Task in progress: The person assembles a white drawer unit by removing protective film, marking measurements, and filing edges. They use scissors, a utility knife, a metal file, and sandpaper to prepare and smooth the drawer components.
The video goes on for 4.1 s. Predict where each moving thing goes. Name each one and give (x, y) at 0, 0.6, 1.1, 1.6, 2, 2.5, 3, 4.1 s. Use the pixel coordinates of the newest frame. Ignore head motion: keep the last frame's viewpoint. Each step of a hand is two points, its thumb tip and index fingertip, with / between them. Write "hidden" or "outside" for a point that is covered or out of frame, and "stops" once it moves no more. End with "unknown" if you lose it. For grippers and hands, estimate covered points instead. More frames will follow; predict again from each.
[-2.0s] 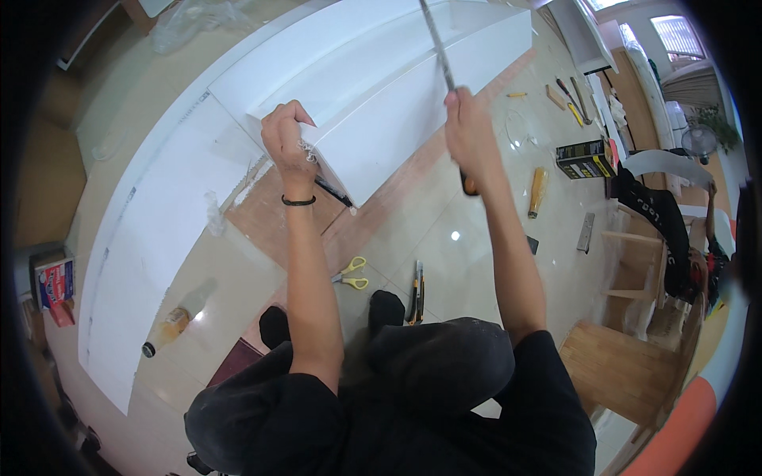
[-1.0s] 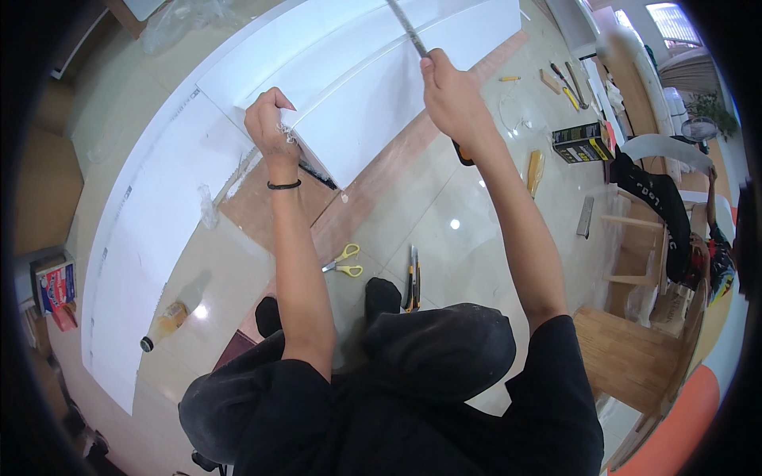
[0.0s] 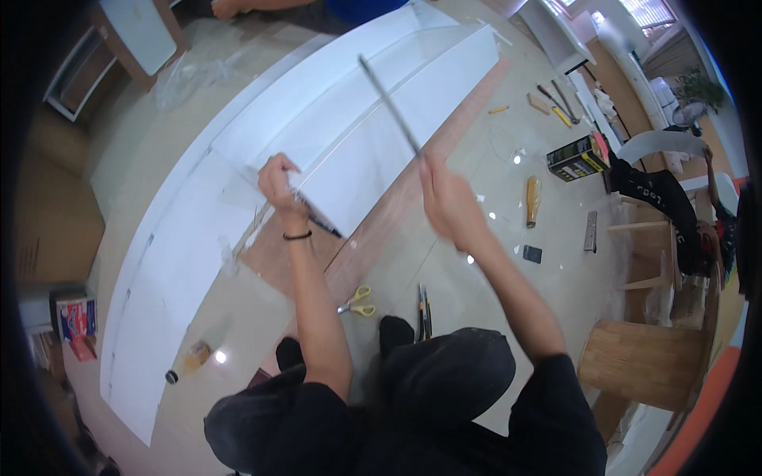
white wooden drawer: (357, 117) (349, 127) (347, 131) (346, 135) (339, 136) stops
metal file with black and orange handle: (416, 148) (397, 162) (391, 156) (367, 147) (361, 160) (354, 163) (347, 202) (346, 183)
left hand: (285, 167)/(290, 174) (287, 164)/(291, 175) (280, 161)/(290, 169) (280, 161)/(286, 168) (280, 159)/(288, 166) (282, 158)/(288, 163) (275, 154)/(285, 161) (284, 154)/(285, 159)
right hand: (422, 167)/(425, 167) (403, 179)/(411, 179) (397, 180)/(402, 173) (373, 170)/(381, 170) (369, 185)/(377, 182) (361, 190)/(368, 184) (353, 220)/(363, 216) (353, 208)/(360, 200)

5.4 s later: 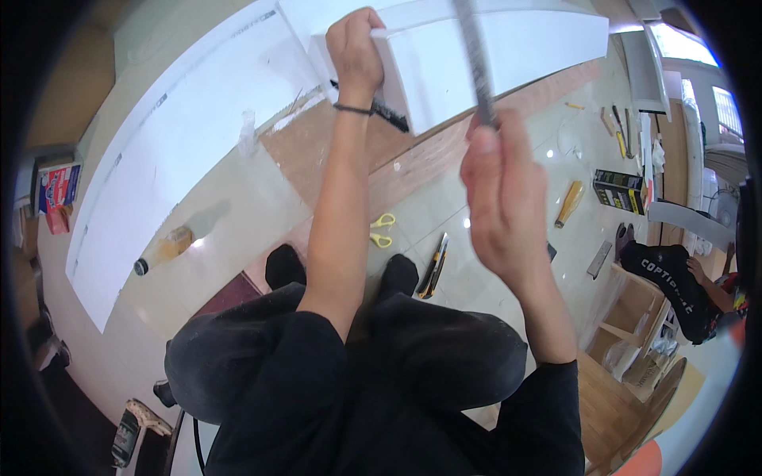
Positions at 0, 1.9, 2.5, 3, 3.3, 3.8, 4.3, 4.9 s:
white wooden drawer: (441, 36) (450, 52) (433, 42) (426, 39) (425, 49) (427, 50) (436, 53) (441, 52)
metal file with black and orange handle: (483, 100) (450, 137) (441, 151) (468, 133) (451, 173) (447, 173) (461, 148) (453, 179)
left hand: (363, 18)/(371, 34) (380, 38)/(394, 55) (380, 34)/(394, 53) (409, 86)/(415, 101) (411, 97)/(410, 108) (410, 97)/(409, 107) (407, 101)/(411, 108) (404, 96)/(409, 103)
right hand: (478, 137)/(469, 133) (449, 153)/(460, 169) (444, 168)/(451, 177) (458, 157)/(454, 173) (440, 198)/(440, 202) (432, 200)/(436, 197) (450, 184)/(456, 184) (447, 201)/(455, 199)

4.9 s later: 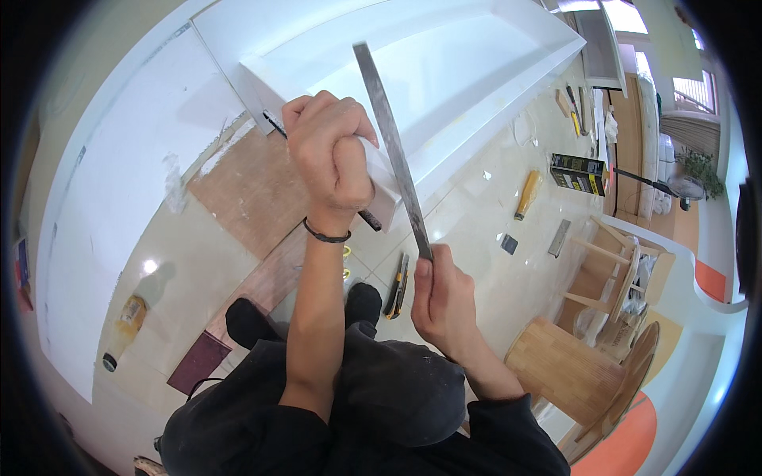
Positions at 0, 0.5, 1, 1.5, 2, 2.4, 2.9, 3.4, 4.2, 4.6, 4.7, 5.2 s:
white wooden drawer: (402, 74) (398, 77) (395, 80) (400, 82) (416, 92) (417, 89) (411, 87) (420, 63) (416, 40) (418, 38) (417, 36) (424, 41)
metal file with black and orange handle: (418, 226) (431, 214) (437, 202) (425, 190) (410, 196) (445, 175) (431, 177) (415, 151) (428, 207) (419, 158) (421, 207) (483, 123)
left hand: (354, 141)/(361, 148) (357, 141)/(364, 148) (356, 138)/(361, 147) (354, 137)/(361, 145) (348, 129)/(356, 142) (340, 114)/(352, 131) (327, 91)/(340, 110) (314, 74)/(322, 93) (306, 66)/(319, 88) (306, 62)/(323, 85) (304, 61)/(322, 84) (312, 82)/(322, 103)
right hand: (414, 254)/(422, 249) (424, 258)/(434, 258) (426, 256)/(433, 253) (415, 233)/(423, 232) (405, 242)/(415, 238) (432, 221)/(435, 220) (416, 214)/(420, 214) (409, 201)/(415, 200) (430, 233)/(432, 236) (424, 197)/(436, 204) (424, 228)/(435, 231) (489, 147)/(489, 157)

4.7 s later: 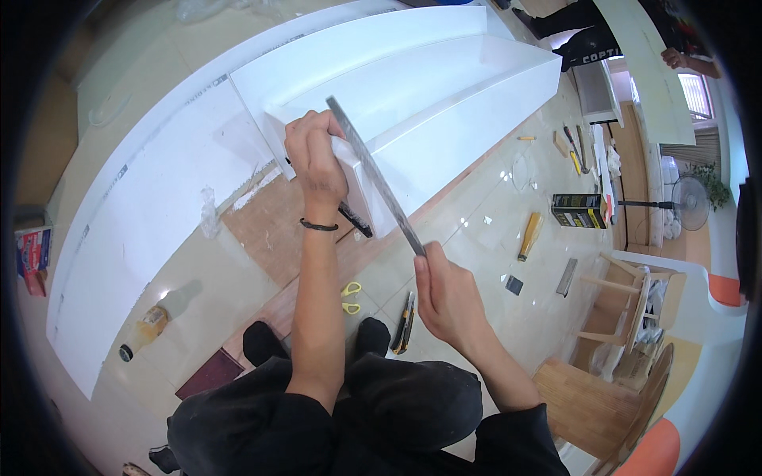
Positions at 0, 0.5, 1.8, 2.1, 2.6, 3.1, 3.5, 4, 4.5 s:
white wooden drawer: (402, 102) (401, 105) (407, 111) (406, 110) (406, 113) (404, 135) (408, 133) (409, 138) (407, 143)
metal file with black and orange handle: (411, 236) (461, 166) (467, 163) (485, 103) (485, 153) (480, 210) (463, 225) (457, 227) (452, 231)
left hand: (322, 124)/(335, 141) (328, 140)/(336, 155) (324, 139)/(327, 150) (325, 140)/(327, 151) (326, 141)/(326, 153) (372, 221)/(368, 225) (374, 255)/(370, 254) (371, 257)/(365, 259) (368, 258)/(364, 262)
right hand: (413, 251)/(423, 256) (466, 185)/(469, 195) (470, 177)/(469, 188) (482, 130)/(481, 146) (478, 180)/(475, 187) (468, 186)/(465, 198) (454, 213)/(448, 213) (443, 218)/(442, 220) (440, 222)/(438, 225)

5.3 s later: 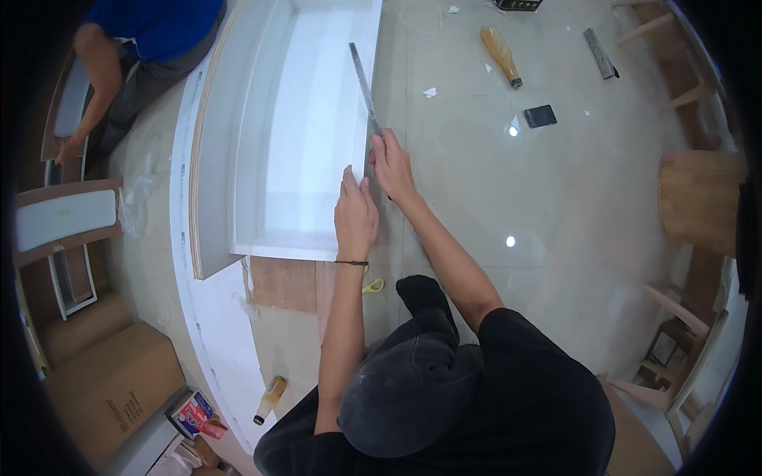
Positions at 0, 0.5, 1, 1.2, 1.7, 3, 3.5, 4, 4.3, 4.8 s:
white wooden drawer: (292, 125) (291, 129) (291, 148) stops
metal file with black and orange handle: (375, 123) (377, 202) (378, 213) (375, 158) (389, 170) (414, 223) (421, 230) (407, 244) (407, 242) (400, 245)
left hand: (365, 179)/(350, 168) (361, 185)/(349, 167) (334, 176)/(348, 163) (348, 197)/(348, 172) (356, 246)/(351, 214) (314, 252)/(306, 238) (314, 253)/(308, 235) (258, 273)/(246, 252) (279, 247)/(275, 257) (287, 253)/(266, 257)
right hand: (375, 138)/(373, 140) (378, 202)/(382, 200) (377, 219)/(381, 223) (373, 177)/(375, 182) (386, 190)/(389, 195) (411, 230)/(402, 239) (417, 235)/(409, 244) (404, 251)/(396, 258) (403, 252)/(398, 259) (394, 263)/(386, 263)

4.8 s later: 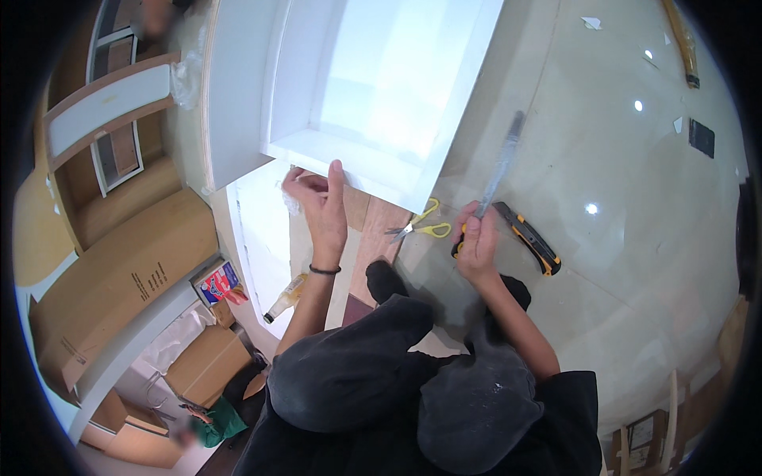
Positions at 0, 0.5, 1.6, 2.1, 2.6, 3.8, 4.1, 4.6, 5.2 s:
white wooden drawer: (355, 93) (355, 96) (356, 72) (351, 77) (352, 81) (374, 19) (373, 3) outside outside
metal file with black and orange handle: (487, 196) (432, 206) (443, 182) (454, 151) (433, 190) (499, 70) (504, 46) (527, 1) (621, 62)
left hand: (336, 164)/(312, 159) (393, 209)/(404, 186) (428, 183)/(410, 164) (423, 196)/(411, 163) (421, 201)/(410, 165) (428, 188)/(414, 163) (429, 188)/(414, 161) (429, 190)/(414, 165) (502, 2)/(469, 0)
right hand: (471, 216)/(461, 210) (425, 220)/(423, 212) (447, 189)/(453, 188) (447, 191)/(453, 183) (433, 209)/(438, 204) (494, 103)/(494, 102) (505, 62)/(503, 71) (526, 12)/(524, 19) (621, 77)/(627, 73)

